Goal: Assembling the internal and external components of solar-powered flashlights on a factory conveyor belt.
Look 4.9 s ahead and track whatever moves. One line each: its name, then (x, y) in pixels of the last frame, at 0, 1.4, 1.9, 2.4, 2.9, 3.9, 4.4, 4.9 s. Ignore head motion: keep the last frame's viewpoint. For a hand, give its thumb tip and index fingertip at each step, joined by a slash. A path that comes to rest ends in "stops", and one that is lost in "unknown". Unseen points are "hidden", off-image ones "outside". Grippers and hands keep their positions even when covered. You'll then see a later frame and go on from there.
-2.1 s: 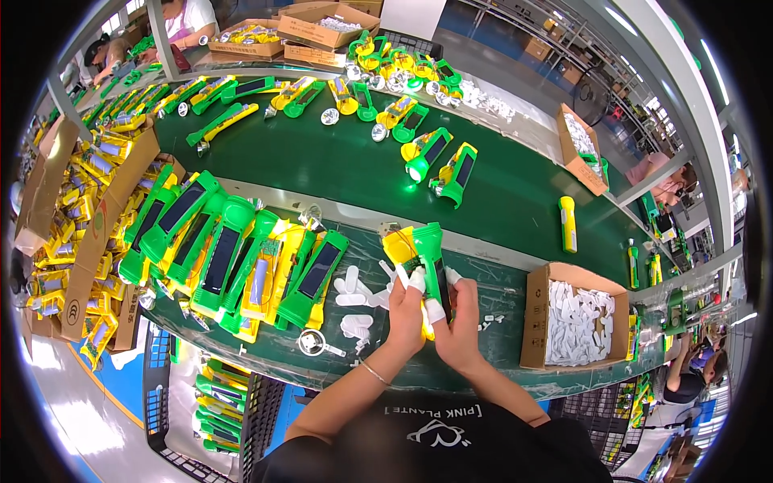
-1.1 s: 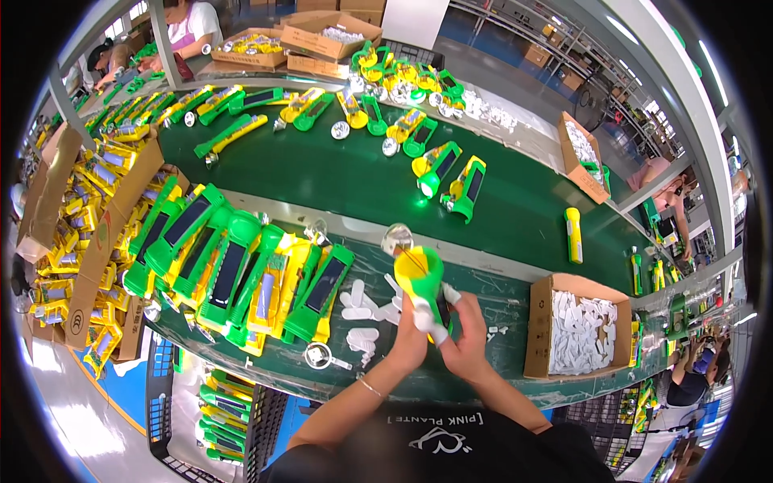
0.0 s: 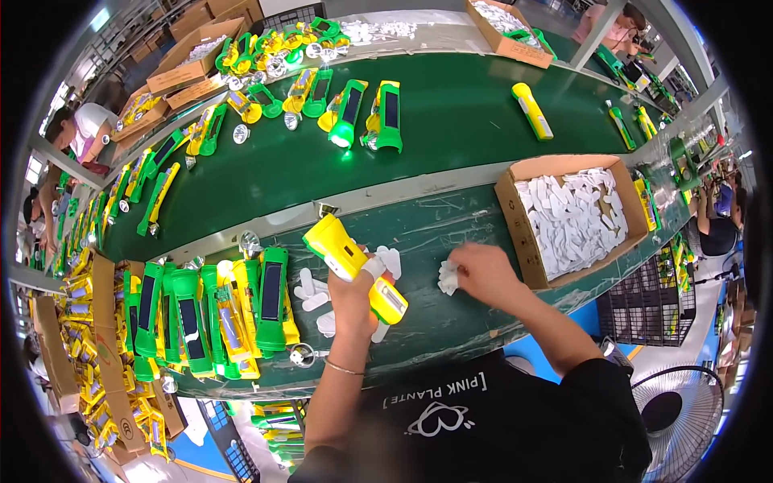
green and yellow solar flashlight: (355, 269) (395, 299) (398, 302) (392, 301) (392, 302) (406, 282) (496, 110) (511, 107)
green and yellow solar flashlight: (384, 116) (384, 116) (384, 116) (384, 116) (384, 116) (384, 116) (384, 116) (419, 120)
left hand: (377, 266)/(360, 249) (425, 313)/(416, 281) (425, 317)/(419, 288) (422, 313)/(413, 282) (421, 318)/(414, 289) (433, 289)/(425, 260) (417, 208)/(414, 193) (403, 201)/(403, 191)
right hand: (454, 279)/(451, 262) (418, 300)/(416, 287) (420, 304)/(421, 291) (417, 297)/(416, 288) (412, 306)/(415, 296) (410, 265)/(397, 235) (490, 95)/(487, 95) (426, 112)/(410, 107)

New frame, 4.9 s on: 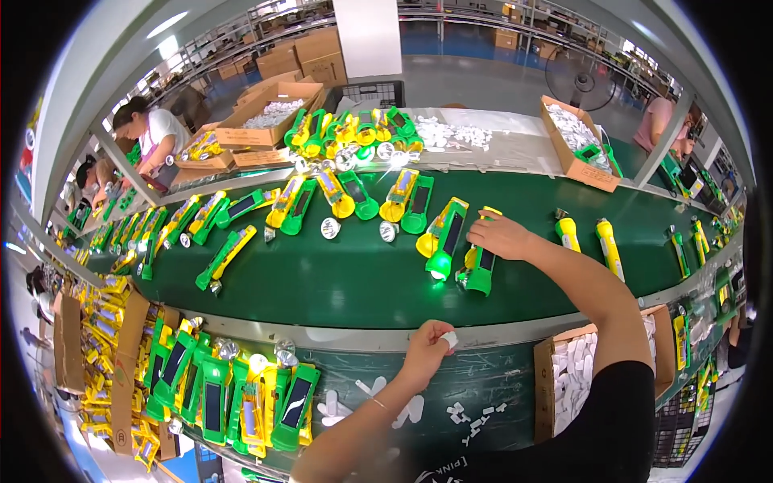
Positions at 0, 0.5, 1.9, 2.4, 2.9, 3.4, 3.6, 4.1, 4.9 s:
green and yellow solar flashlight: (479, 254) (405, 402) (340, 423) (327, 427) (329, 415) (323, 412) (329, 412) (366, 414) (422, 442)
white oval plastic cover: hidden hidden hidden hidden (376, 451) (376, 451) (351, 460) (410, 441) (429, 415)
left hand: (447, 340)/(449, 329) (417, 355)/(460, 352) (377, 367)/(404, 361) (375, 373)/(389, 365) (375, 385)/(367, 364) (359, 388)/(348, 364) (362, 388)/(354, 366) (395, 398)/(380, 369) (439, 408)/(420, 374)
right hand: (488, 245)/(473, 238) (444, 371)/(457, 348) (422, 386)/(423, 375) (413, 391)/(412, 376) (412, 401)/(414, 379) (392, 448)/(382, 442) (378, 454)/(368, 446) (422, 438)/(416, 431) (437, 400)/(436, 389)

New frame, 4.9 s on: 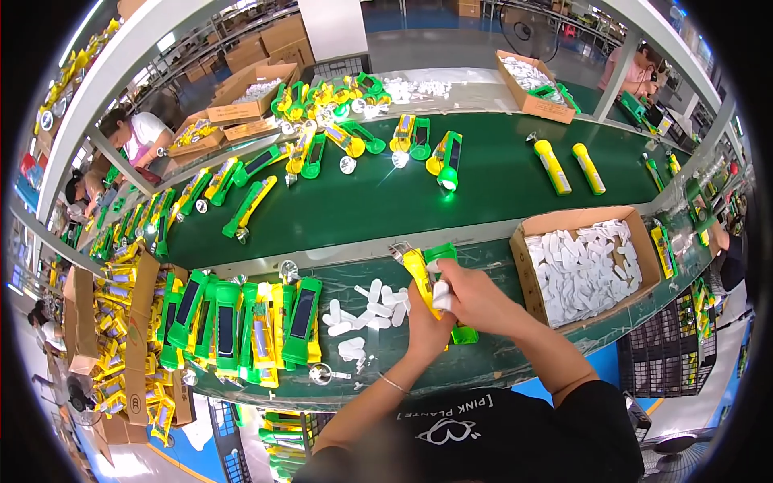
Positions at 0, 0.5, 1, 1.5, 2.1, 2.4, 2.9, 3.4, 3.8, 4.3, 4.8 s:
green and yellow solar flashlight: (436, 290) (428, 290) (415, 291) (408, 286) (397, 296) (396, 293) (391, 297) (398, 312) (398, 308) (404, 338) (405, 342)
white oval plastic cover: (440, 293) (422, 294) (398, 292) (386, 293) hidden hidden hidden hidden hidden hidden hidden
left hand: (449, 309)/(426, 276) (447, 306)/(423, 278) (432, 303)/(414, 268) (421, 307)/(408, 270) (388, 292)/(394, 276) (370, 290)/(395, 271) (383, 304)/(385, 278) (426, 328)/(397, 293) (427, 329)/(400, 292) (391, 346)/(406, 311) (398, 349)/(403, 314)
right hand: (445, 287)/(442, 276) (439, 295)/(436, 283) (436, 301)/(430, 274) (431, 306)/(430, 272) (416, 321)/(416, 289) (413, 313)/(413, 282) (410, 324)/(405, 286) (422, 335)/(410, 306) (423, 343)/(417, 315) (415, 368)/(415, 302) (419, 369)/(421, 310)

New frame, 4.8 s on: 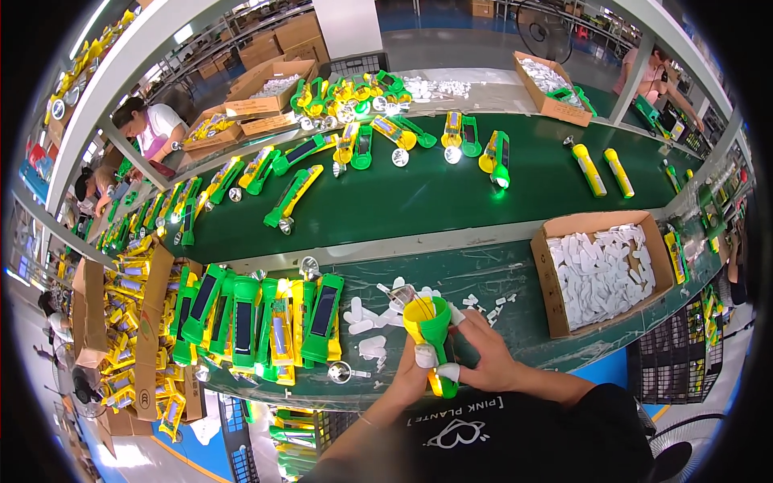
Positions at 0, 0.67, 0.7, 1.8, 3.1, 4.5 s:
green and yellow solar flashlight: (431, 341) (397, 341) (392, 339) (437, 315) (403, 335) (444, 331)
left hand: (425, 347)/(428, 312) (412, 339)/(416, 318) (398, 336)/(411, 314) (448, 322)/(451, 296) (424, 334)/(412, 314) (466, 352)/(456, 320)
right hand: (444, 368)/(449, 308) (426, 367)/(416, 321) (427, 371)/(416, 328) (516, 306)/(513, 301) (471, 325)/(468, 314) (452, 325)/(443, 295)

